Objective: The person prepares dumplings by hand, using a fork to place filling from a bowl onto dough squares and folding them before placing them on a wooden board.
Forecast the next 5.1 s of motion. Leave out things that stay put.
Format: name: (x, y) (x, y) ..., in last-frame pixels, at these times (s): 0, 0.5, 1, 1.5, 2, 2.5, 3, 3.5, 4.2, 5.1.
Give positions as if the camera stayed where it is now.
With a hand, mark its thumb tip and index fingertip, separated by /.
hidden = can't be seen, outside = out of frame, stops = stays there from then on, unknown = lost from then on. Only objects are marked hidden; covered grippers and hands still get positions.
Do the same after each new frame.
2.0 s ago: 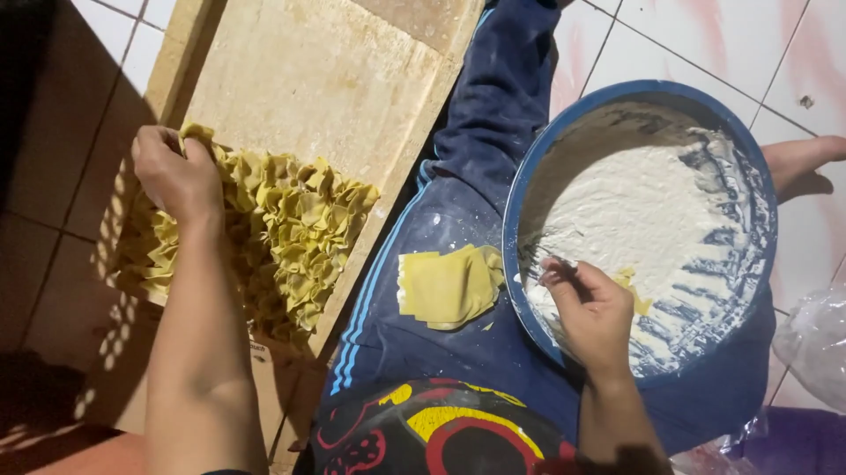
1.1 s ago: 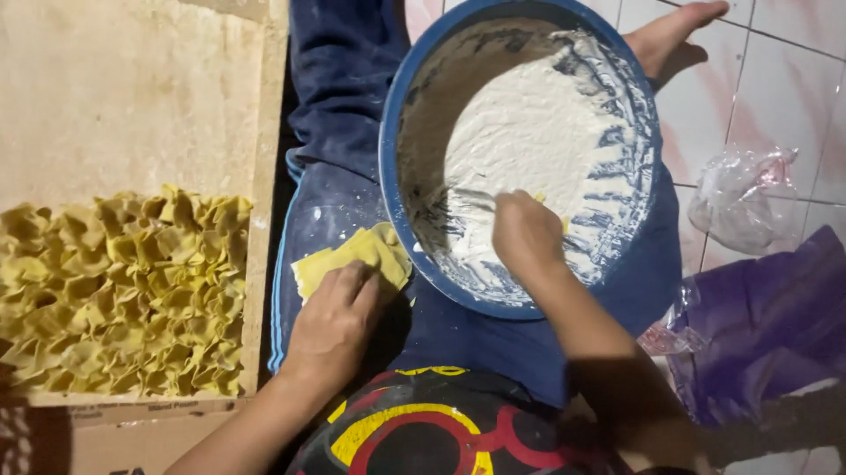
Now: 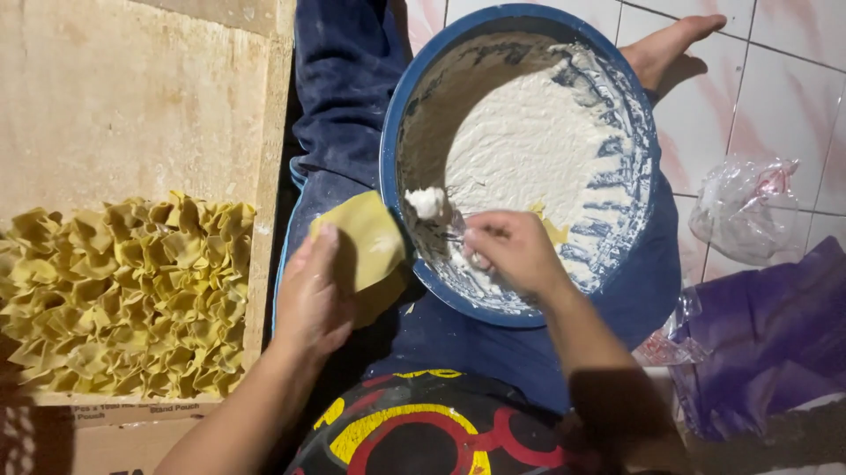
metal fork: (456, 230) (471, 235) (499, 237) (500, 245) (471, 260) (464, 266) (507, 248) (478, 260) (515, 230) (491, 210)
yellow dough wrapper: (360, 240) (405, 215) (423, 209) (439, 224) (435, 259) (434, 252) (457, 259) (455, 257) outside hidden
left hand: (333, 234)/(348, 224) (364, 187)/(401, 191) (385, 195)/(413, 210) (398, 192)/(433, 194) (436, 206)/(462, 209) (442, 252)/(444, 232) (450, 259)/(448, 237) (448, 270)/(463, 246) outside (399, 296)/(391, 283)
right hand: (468, 239)/(461, 231) (489, 252)/(487, 243) (506, 243)/(499, 240) (473, 251)/(497, 218) (450, 245)/(450, 230) (448, 255)/(449, 241) (484, 251)/(474, 250) (457, 255)/(468, 244) (491, 234)/(489, 223) (505, 223)/(498, 219)

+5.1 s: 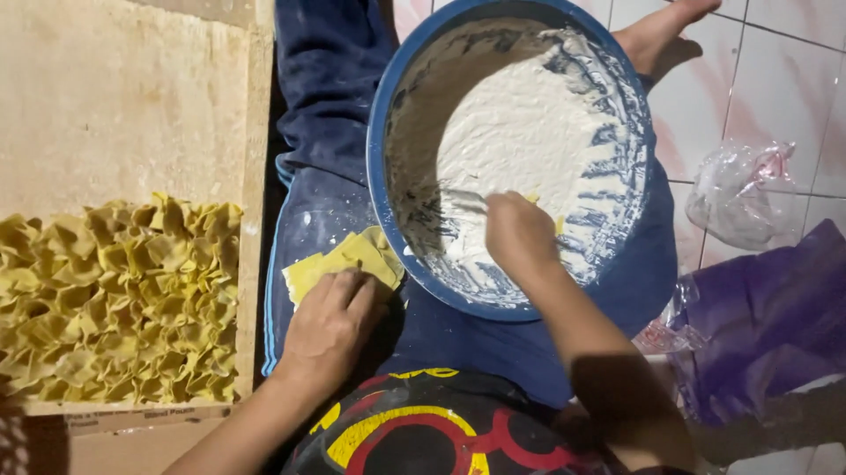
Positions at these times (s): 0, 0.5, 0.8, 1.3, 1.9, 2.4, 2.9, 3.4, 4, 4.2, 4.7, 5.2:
metal fork: (478, 203) (455, 196) (446, 208) (439, 220) (440, 260) (443, 259) (445, 259) (448, 235) (466, 212) (468, 213) (460, 187) (442, 200)
yellow dough wrapper: (354, 263) (354, 262) (323, 279) (377, 217) (400, 224) (392, 250) (405, 251) (426, 245) (237, 196) (216, 174) (213, 184) (213, 184)
yellow dough wrapper: hidden hidden hidden hidden hidden hidden hidden hidden (347, 275) (347, 275) (344, 258) (341, 259)
left hand: (384, 295)/(375, 282) (381, 300)/(374, 285) (292, 253)/(302, 266) (345, 198)/(378, 181) (349, 203)/(393, 201) (372, 216)/(402, 199) (412, 246)/(418, 227) (415, 252)/(420, 225) (252, 196)/(243, 191) (218, 178)/(207, 175) (359, 295)/(356, 283) (332, 284)/(333, 277)
right hand: (493, 217)/(486, 212) (488, 213)/(472, 226) (458, 205)/(464, 216) (449, 231)/(441, 215) (420, 251)/(423, 232) (404, 246)/(409, 225) (422, 248)/(420, 227) (422, 253)/(437, 230) (452, 223)/(449, 209) (458, 225)/(455, 216) (475, 203)/(470, 199) (454, 213)/(449, 211)

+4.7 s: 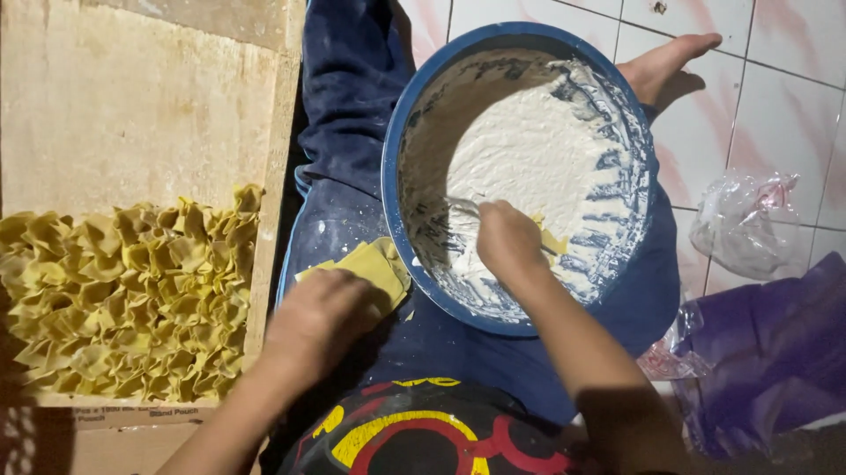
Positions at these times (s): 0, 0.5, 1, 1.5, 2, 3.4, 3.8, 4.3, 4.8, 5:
metal fork: (473, 208) (455, 220) (436, 208) (438, 227) (437, 259) (458, 247) (428, 255) (481, 210) (463, 226) (460, 242)
yellow dough wrapper: (362, 272) (361, 272) (340, 238) (400, 219) (416, 235) (445, 250) (398, 262) (223, 184) (235, 191) (235, 191)
left hand: (374, 309)/(371, 297) (349, 296)/(350, 289) (327, 241)/(332, 219) (360, 205)/(384, 196) (372, 207)/(423, 213) (422, 257)/(427, 237) (402, 270)/(403, 252) (229, 199)/(213, 201) (372, 334)/(374, 318) (359, 339)/(373, 322)
right hand: (487, 225)/(482, 221) (467, 233)/(461, 231) (443, 217)/(436, 214) (448, 236)/(442, 220) (432, 234)/(435, 229) (421, 263)/(438, 244) (421, 260)/(411, 244) (485, 225)/(482, 217) (486, 250)/(468, 236) (470, 252)/(471, 267)

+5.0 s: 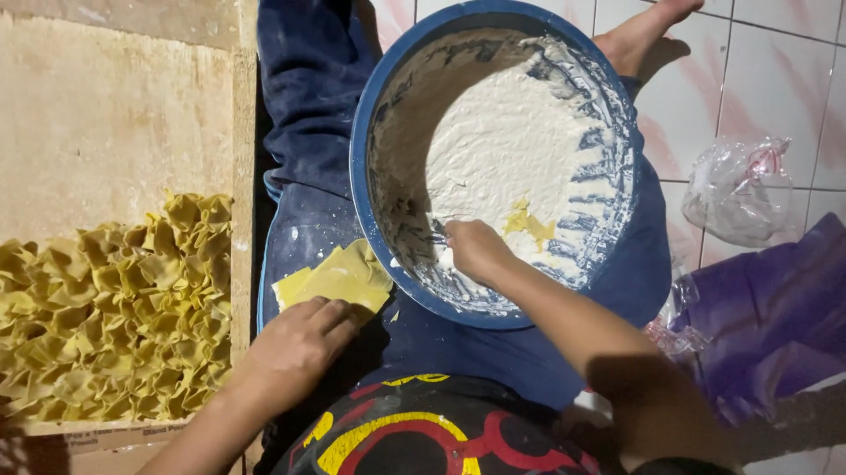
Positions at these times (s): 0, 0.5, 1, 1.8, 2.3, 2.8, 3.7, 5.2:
metal fork: (443, 231) (434, 219) (435, 227) (420, 227) (411, 250) (446, 206) (416, 225) (413, 262)
yellow dough wrapper: (344, 284) (345, 287) (371, 253) (327, 235) (349, 221) (293, 220) (369, 215) (379, 229)
left hand: (344, 339)/(357, 319) (346, 325)/(345, 316) (378, 256)/(381, 261) (298, 213)/(324, 205) (300, 195)/(336, 191) (236, 204)/(281, 201) (326, 192)/(365, 195) (383, 236)/(394, 216)
right hand: (454, 239)/(456, 255) (443, 228)/(434, 229) (441, 243)/(431, 241) (429, 248)/(419, 239) (436, 262)/(426, 246) (460, 215)/(453, 216) (435, 234)/(426, 222) (417, 251)/(394, 226)

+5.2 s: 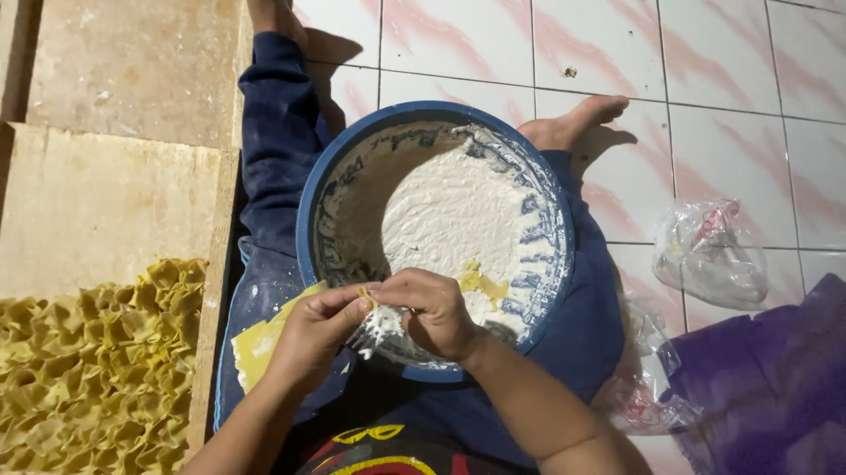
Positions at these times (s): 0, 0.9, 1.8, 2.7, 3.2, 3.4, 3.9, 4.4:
metal fork: (387, 323) (411, 265) (396, 280) (436, 284) (443, 286) (440, 287) (429, 312) (430, 313)
yellow dough wrapper: (369, 298) (368, 293) (384, 288) (373, 298) (361, 295) (357, 291) (357, 293) (345, 290)
left hand: (369, 304)/(381, 287) (358, 294)/(365, 279) (369, 313)/(379, 277) (373, 304)/(383, 289) (365, 300)/(373, 296) (363, 294)/(366, 285) (360, 295)/(365, 287) (348, 292)/(353, 285)
right hand: (390, 314)/(372, 293) (388, 279)/(383, 274) (392, 292)/(396, 302) (433, 307)/(427, 293) (438, 308)/(434, 294) (439, 313)/(435, 294) (434, 330)/(424, 310) (432, 329)/(423, 315)

